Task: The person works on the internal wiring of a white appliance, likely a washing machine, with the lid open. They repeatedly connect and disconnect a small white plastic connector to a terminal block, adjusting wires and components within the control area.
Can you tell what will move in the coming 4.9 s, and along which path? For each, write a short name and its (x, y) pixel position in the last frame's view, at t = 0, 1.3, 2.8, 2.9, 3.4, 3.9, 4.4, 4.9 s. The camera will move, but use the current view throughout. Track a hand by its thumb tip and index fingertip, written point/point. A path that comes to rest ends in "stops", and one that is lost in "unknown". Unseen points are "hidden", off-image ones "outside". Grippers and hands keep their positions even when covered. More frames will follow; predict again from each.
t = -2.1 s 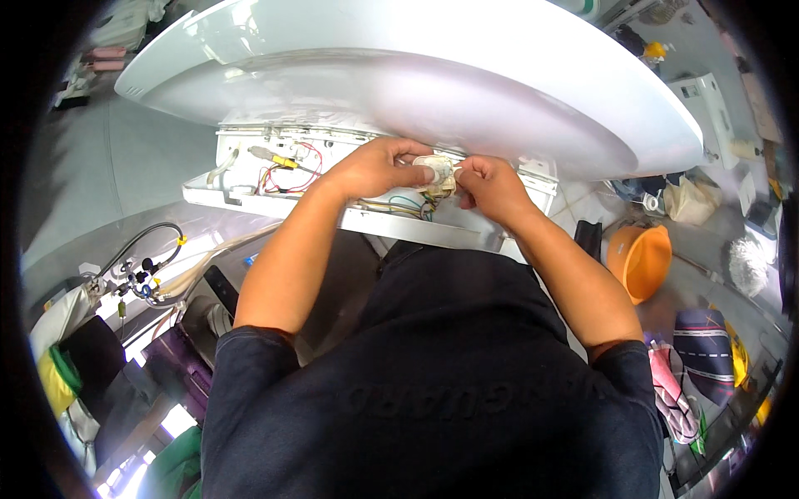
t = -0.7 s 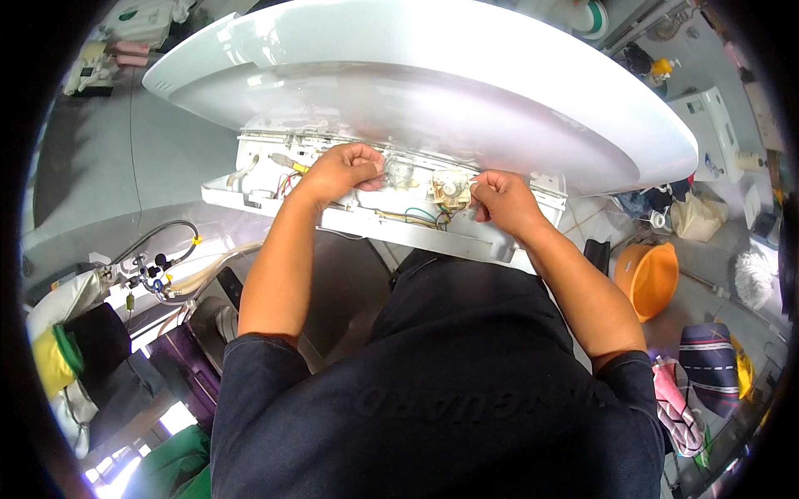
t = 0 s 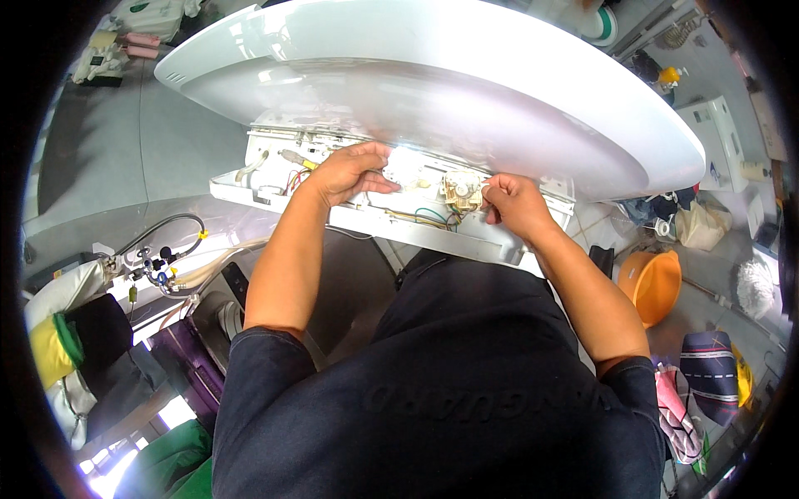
clear plastic cover: (401, 165) (412, 169) (409, 170) (408, 168) (404, 171) (410, 178) (448, 192) (457, 191)
left hand: (386, 158)/(393, 156) (399, 167)/(404, 150) (425, 181)/(425, 153) (428, 184)/(425, 155) (420, 195)/(417, 157) (428, 203)/(427, 161) (450, 216)/(449, 170) (458, 210)/(457, 166)

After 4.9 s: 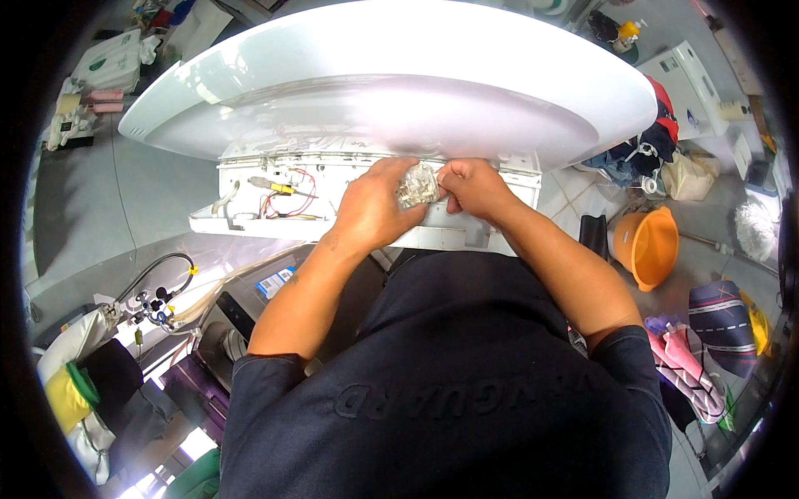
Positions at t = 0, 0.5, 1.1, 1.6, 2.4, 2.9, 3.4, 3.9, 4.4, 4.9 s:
left hand: (420, 205)/(411, 162) (418, 204)/(409, 159) (415, 208)/(411, 161) (417, 206)/(413, 161) (411, 190)/(402, 164) (410, 180)/(407, 172) (410, 189)/(412, 176) (411, 185)/(415, 173) (412, 177)/(421, 171) (416, 174)/(427, 168)
right hand: (443, 178)/(436, 186) (440, 178)/(437, 187) (440, 178)/(436, 187) (442, 179)/(436, 187) (444, 180)/(437, 188) (430, 171)/(436, 189) (425, 180)/(436, 189) (425, 179)/(436, 189) (427, 172)/(440, 193) (431, 170)/(439, 193)

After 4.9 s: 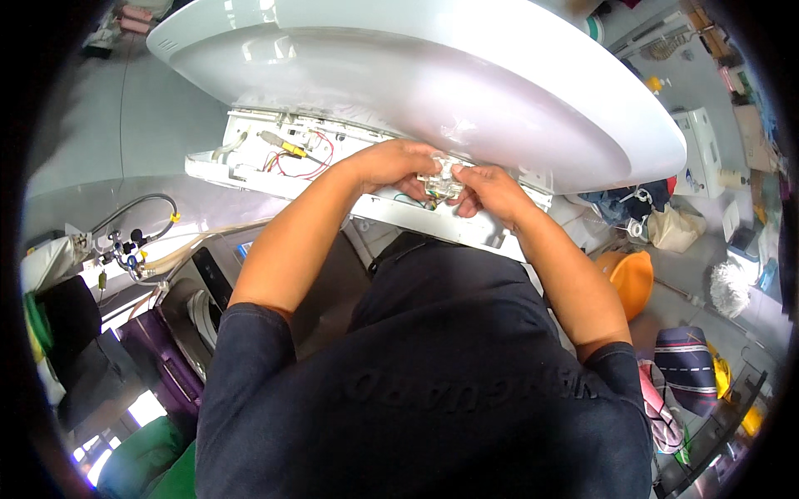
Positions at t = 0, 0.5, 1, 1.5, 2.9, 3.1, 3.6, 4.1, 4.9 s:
screwdriver with clear and yellow handle: (288, 146) (288, 146) (288, 146) (288, 146) (276, 149) (248, 152) (363, 178) (385, 172) (397, 173)
left hand: (438, 166)/(447, 164) (447, 165)/(454, 162) (443, 177)/(456, 159) (442, 190)/(451, 167) (253, 150)/(253, 141) (228, 151)/(226, 147) (338, 180)/(333, 165) (369, 174)/(362, 155) (373, 183)/(382, 157)
right hand: (453, 166)/(453, 190) (461, 164)/(457, 186) (458, 173)/(459, 184) (455, 184)/(454, 182) (454, 180)/(453, 184) stops

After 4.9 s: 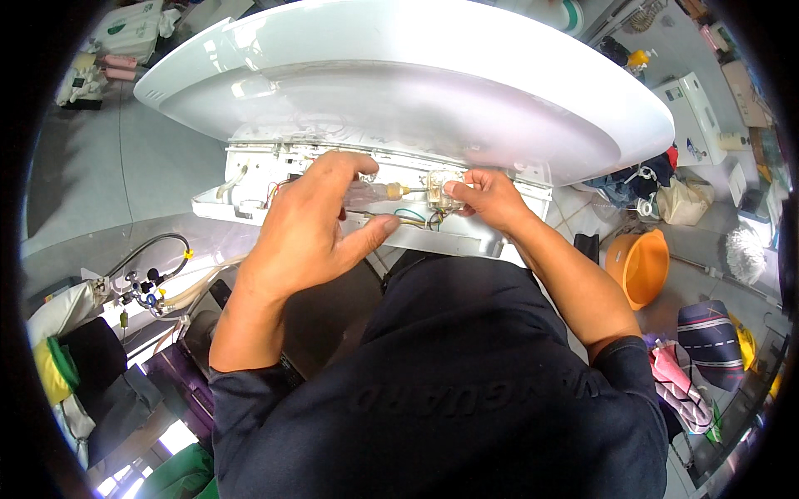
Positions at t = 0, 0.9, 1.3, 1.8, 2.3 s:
screwdriver with clear and yellow handle: (386, 192) (393, 191) (396, 188) stops
left hand: (365, 205)/(369, 179) (374, 200)/(376, 164) (377, 191)/(374, 151) (392, 192)/(383, 166) (384, 194)/(388, 164)

